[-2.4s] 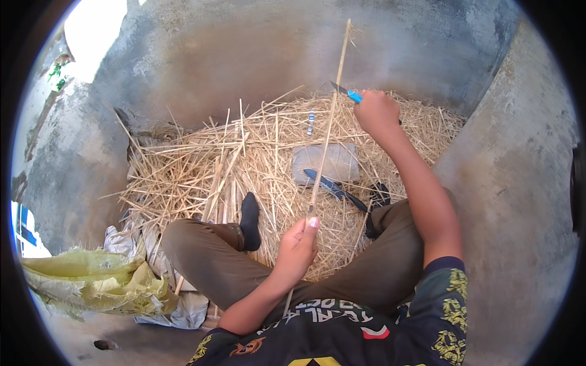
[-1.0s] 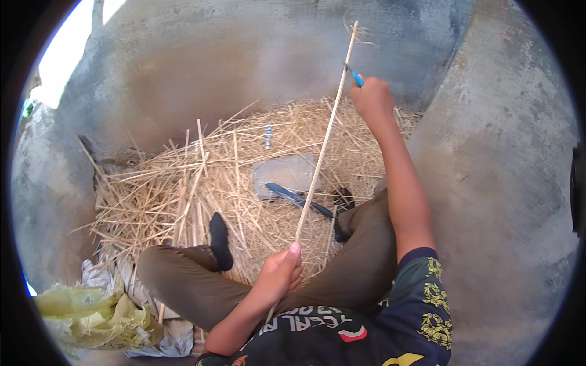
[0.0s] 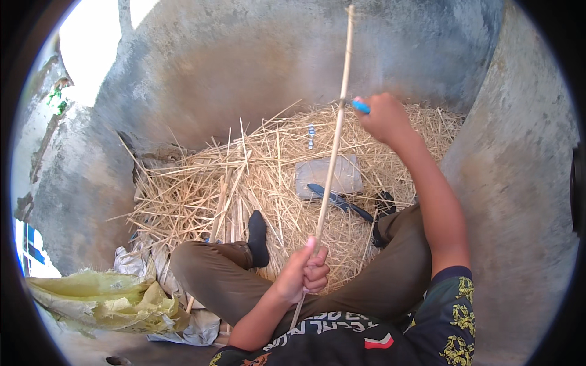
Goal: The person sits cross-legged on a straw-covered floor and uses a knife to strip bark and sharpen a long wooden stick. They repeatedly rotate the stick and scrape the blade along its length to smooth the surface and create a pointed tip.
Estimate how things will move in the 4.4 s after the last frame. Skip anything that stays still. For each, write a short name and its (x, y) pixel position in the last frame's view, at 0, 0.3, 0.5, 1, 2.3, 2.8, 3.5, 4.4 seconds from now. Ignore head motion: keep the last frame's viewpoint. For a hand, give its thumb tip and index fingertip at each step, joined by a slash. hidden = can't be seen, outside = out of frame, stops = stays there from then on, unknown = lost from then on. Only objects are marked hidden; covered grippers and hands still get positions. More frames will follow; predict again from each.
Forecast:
long wooden stick: (331, 167) (330, 171) (339, 175) (361, 179) (356, 196) (304, 179) (353, 190) (304, 173)
blue utility knife: (358, 106) (342, 111) (353, 88) (393, 88) (395, 88) (309, 153) (387, 83) (313, 141)
left hand: (311, 237)/(312, 265) (313, 237)/(316, 265) (321, 239)/(322, 269) (333, 245)/(329, 271) (332, 260)/(331, 280) (297, 235)/(301, 254) (330, 260)/(328, 277) (293, 236)/(296, 263)
right hand: (358, 104)/(367, 120) (344, 110)/(351, 120) (362, 94)/(365, 100) (397, 94)/(401, 100) (400, 100)/(403, 104) (324, 157)/(327, 157) (387, 96)/(393, 103) (323, 140)/(330, 142)

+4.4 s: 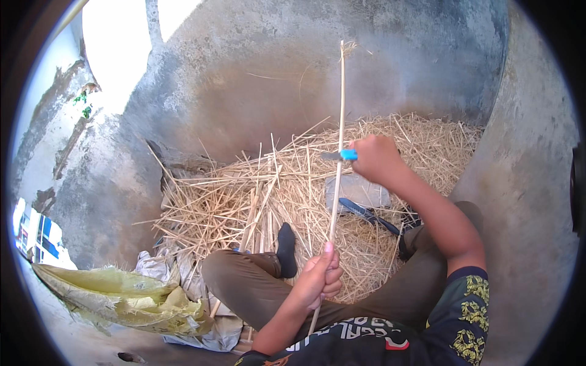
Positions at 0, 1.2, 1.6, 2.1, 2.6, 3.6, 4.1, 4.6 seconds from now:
long wooden stick: (337, 185) (358, 184) (380, 199) (355, 188) (347, 188) (378, 195) (390, 199) (366, 194)
blue utility knife: (343, 156) (372, 141) (399, 109) (364, 154) (355, 140) (398, 90) (423, 107) (382, 112)
left hand: (326, 243)/(328, 269) (340, 247)/(348, 261) (362, 272)/(357, 283) (342, 252)/(346, 271) (337, 246)/(342, 264) (357, 265)/(359, 285) (367, 269)/(366, 284) (354, 266)/(352, 275)
right hand: (353, 154)/(359, 157) (375, 139)/(383, 152) (401, 116)/(406, 130) (365, 141)/(377, 154) (361, 128)/(369, 139) (400, 95)/(406, 105) (422, 112)/(426, 119) (388, 120)/(392, 124)

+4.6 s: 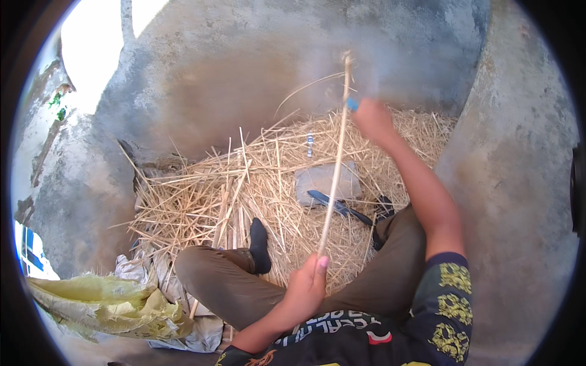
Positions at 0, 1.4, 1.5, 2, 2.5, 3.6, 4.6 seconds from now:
long wooden stick: (334, 188) (216, 234) (204, 233) (181, 202) (201, 133) (228, 154) (222, 151)
blue utility knife: (351, 103) (337, 239) stops
large black knife: (340, 207) (336, 207) (336, 206) (334, 209) (332, 174) (330, 121) (326, 198)
left hand: (325, 261)/(324, 271) (230, 192)/(247, 193) (227, 195)/(247, 207) (175, 216)/(215, 205) (209, 127)/(219, 134) (219, 125)/(214, 147) (217, 120)/(213, 148)
right hand: (357, 111)/(361, 115) (356, 223)/(360, 217) (355, 223)/(359, 216) (350, 224)/(360, 215) (350, 181)/(357, 185) (322, 163)/(324, 174) (331, 215)/(338, 218)

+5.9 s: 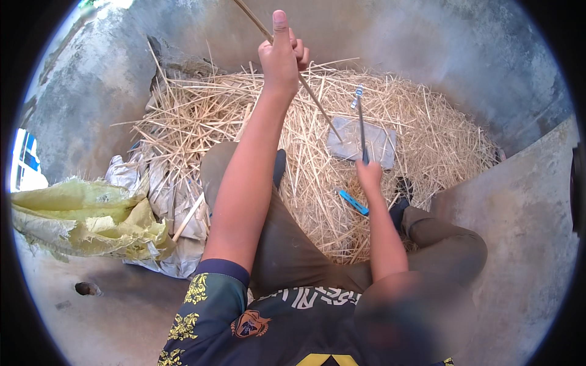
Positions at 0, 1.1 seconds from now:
long wooden stick: (279, 50) (260, 30)
large black knife: (363, 137) (346, 152)
right hand: (357, 162)/(362, 171) (347, 172)/(350, 179)

